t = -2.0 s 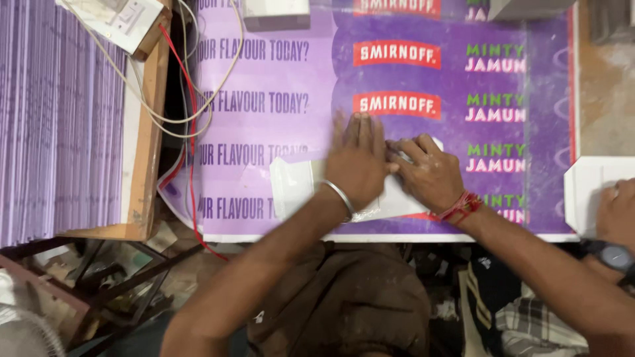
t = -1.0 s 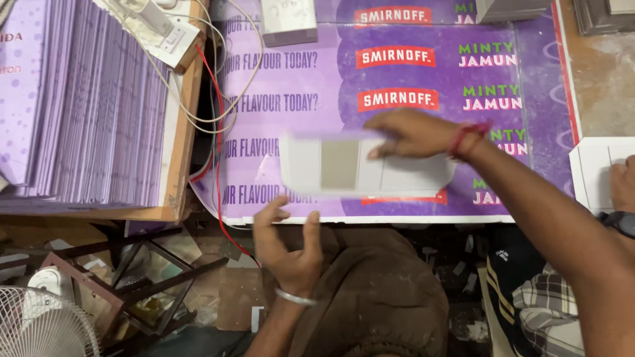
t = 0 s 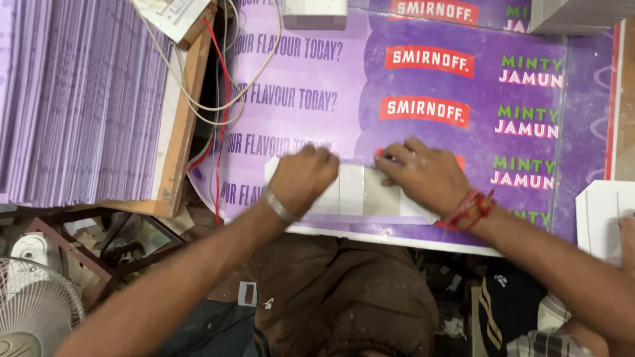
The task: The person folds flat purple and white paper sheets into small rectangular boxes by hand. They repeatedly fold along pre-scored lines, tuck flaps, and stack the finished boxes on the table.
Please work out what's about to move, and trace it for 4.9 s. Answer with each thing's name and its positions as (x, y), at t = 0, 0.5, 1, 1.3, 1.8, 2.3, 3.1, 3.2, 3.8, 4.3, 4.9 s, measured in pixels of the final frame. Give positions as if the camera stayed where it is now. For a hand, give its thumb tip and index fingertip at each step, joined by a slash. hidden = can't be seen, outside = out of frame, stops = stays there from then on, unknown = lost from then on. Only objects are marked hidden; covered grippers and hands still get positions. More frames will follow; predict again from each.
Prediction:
white and purple box sheet with a gray panel: (359, 190) (357, 200) (373, 209) (375, 213) (370, 207) (370, 211) (362, 217) (364, 222) (364, 221) (365, 229) (376, 183)
left hand: (322, 173)/(326, 165) (384, 210)/(349, 159) (361, 228)/(349, 193) (344, 167)/(330, 125) (346, 156)/(328, 96) (348, 156)/(352, 98) (340, 166)/(341, 138) (339, 172)/(341, 148) (350, 190)/(314, 145) (358, 264)/(331, 223) (405, 262)/(393, 204)
right hand: (384, 181)/(381, 163) (393, 190)/(382, 169) (399, 228)/(416, 219) (399, 164)/(411, 147) (396, 162)/(404, 133) (396, 165)/(403, 131) (382, 169)/(386, 145) (384, 174)/(383, 154) (386, 165)/(391, 160) (385, 165)/(389, 129) (406, 254)/(407, 237)

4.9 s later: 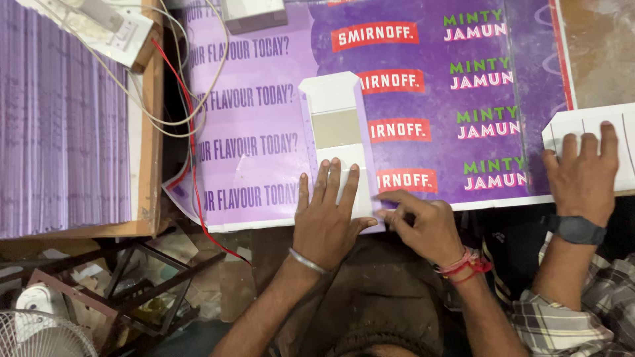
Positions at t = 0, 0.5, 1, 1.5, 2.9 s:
white and purple box sheet with a gray panel: (339, 153) (350, 161) (352, 165) (346, 162) (345, 172)
left hand: (378, 222)/(355, 168) (320, 131)/(308, 96) (342, 157)/(326, 115) (332, 129)/(279, 69) (318, 117)/(311, 94)
right hand: (383, 217)/(382, 201) (357, 125)/(359, 109) (359, 131)/(359, 115) (350, 137)/(373, 60) (342, 138)/(349, 56)

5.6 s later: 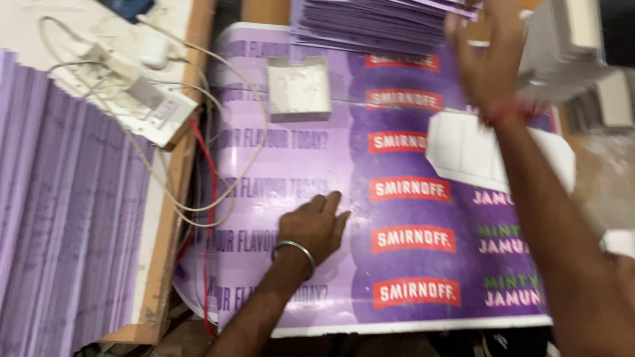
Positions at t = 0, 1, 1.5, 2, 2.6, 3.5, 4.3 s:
white scored box sheet with purple edges: (499, 154) (426, 305) (418, 328) (419, 322) (420, 321) (380, 333) (368, 305)
left hand: (346, 214)/(336, 199) (346, 244)/(333, 229) (369, 298)/(345, 242) (320, 302)/(288, 276) outside/(403, 348) (390, 341)/(367, 310) (321, 310)/(338, 277)

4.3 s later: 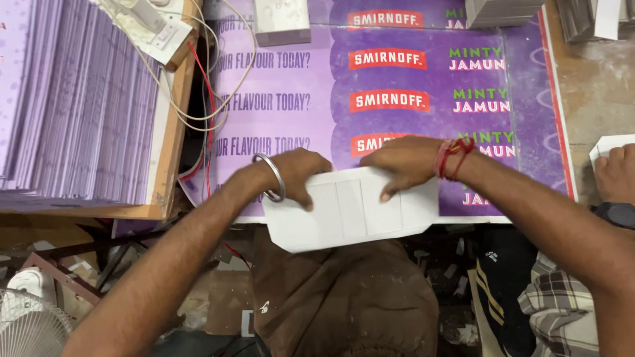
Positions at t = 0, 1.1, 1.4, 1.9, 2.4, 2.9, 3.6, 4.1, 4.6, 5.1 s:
white scored box sheet with purple edges: (352, 207) (350, 182) (350, 188) (356, 190) (347, 125) (357, 173) (345, 178) (339, 182) (346, 185) (344, 179)
left hand: (308, 207)/(323, 183) (361, 178)/(328, 134) (336, 198)/(298, 159) (321, 224)/(299, 196) (312, 220)/(271, 192) (311, 184)/(314, 161) (345, 181)/(322, 145) (304, 177)/(274, 149) (305, 41)/(278, 19) (313, 57)/(303, 54)
right hand: (383, 203)/(364, 172) (383, 166)/(376, 154) (380, 164)/(378, 156) (374, 167)/(368, 140) (376, 142)/(380, 128) (401, 163)/(390, 113) (376, 166)/(357, 153) (363, 164)/(356, 159) (370, 161)/(360, 156) (365, 162)/(358, 152)

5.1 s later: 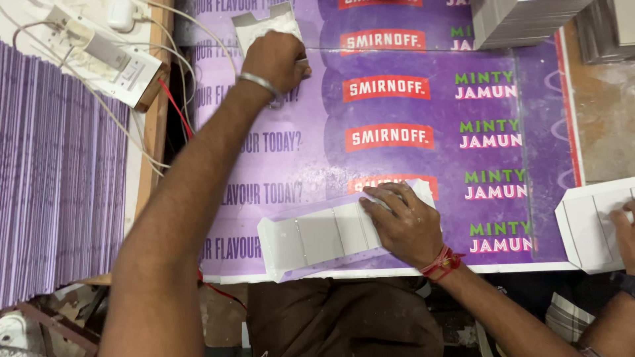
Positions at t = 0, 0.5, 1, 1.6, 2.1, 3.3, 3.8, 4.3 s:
white scored box sheet with purple edges: (347, 231) (350, 233) (359, 234) (369, 246) (478, 306) (518, 211) (401, 183) (390, 180)
small open cardboard box of white powder: (268, 36) (283, 66) (262, 48) stops
left hand: (309, 70)/(297, 64) (292, 56)/(292, 45) (392, 139)/(392, 89) (324, 138)/(296, 91) (460, 198)/(476, 162) (292, 139)/(296, 120) (317, 160)/(322, 144) (361, 164)/(336, 158)
right hand: (372, 210)/(363, 199) (372, 210)/(366, 200) (370, 210)/(371, 199) (369, 254)/(368, 202) (512, 328)/(519, 319) (508, 244)/(507, 231) (423, 186)/(415, 163) (397, 180)/(417, 144)

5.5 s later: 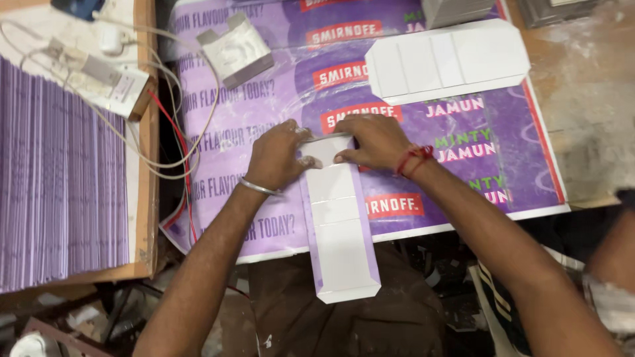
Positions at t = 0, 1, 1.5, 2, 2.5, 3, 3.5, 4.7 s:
white scored box sheet with purple edges: (337, 213) (328, 204) (327, 205) (333, 207) (328, 201) (326, 206) (334, 218) (354, 246)
left hand: (318, 166)/(310, 139) (307, 160)/(283, 142) (311, 154)/(278, 127) (302, 135)/(277, 99) (307, 150)/(282, 123) (306, 157)/(275, 122) (308, 161)/(281, 127) (309, 246)/(277, 223)
right hand: (339, 161)/(341, 139) (330, 154)/(346, 131) (329, 154)/(346, 131) (332, 161)/(327, 97) (328, 156)/(342, 129) (328, 158)/(343, 132) (329, 163)/(337, 119) (336, 185)/(337, 179)

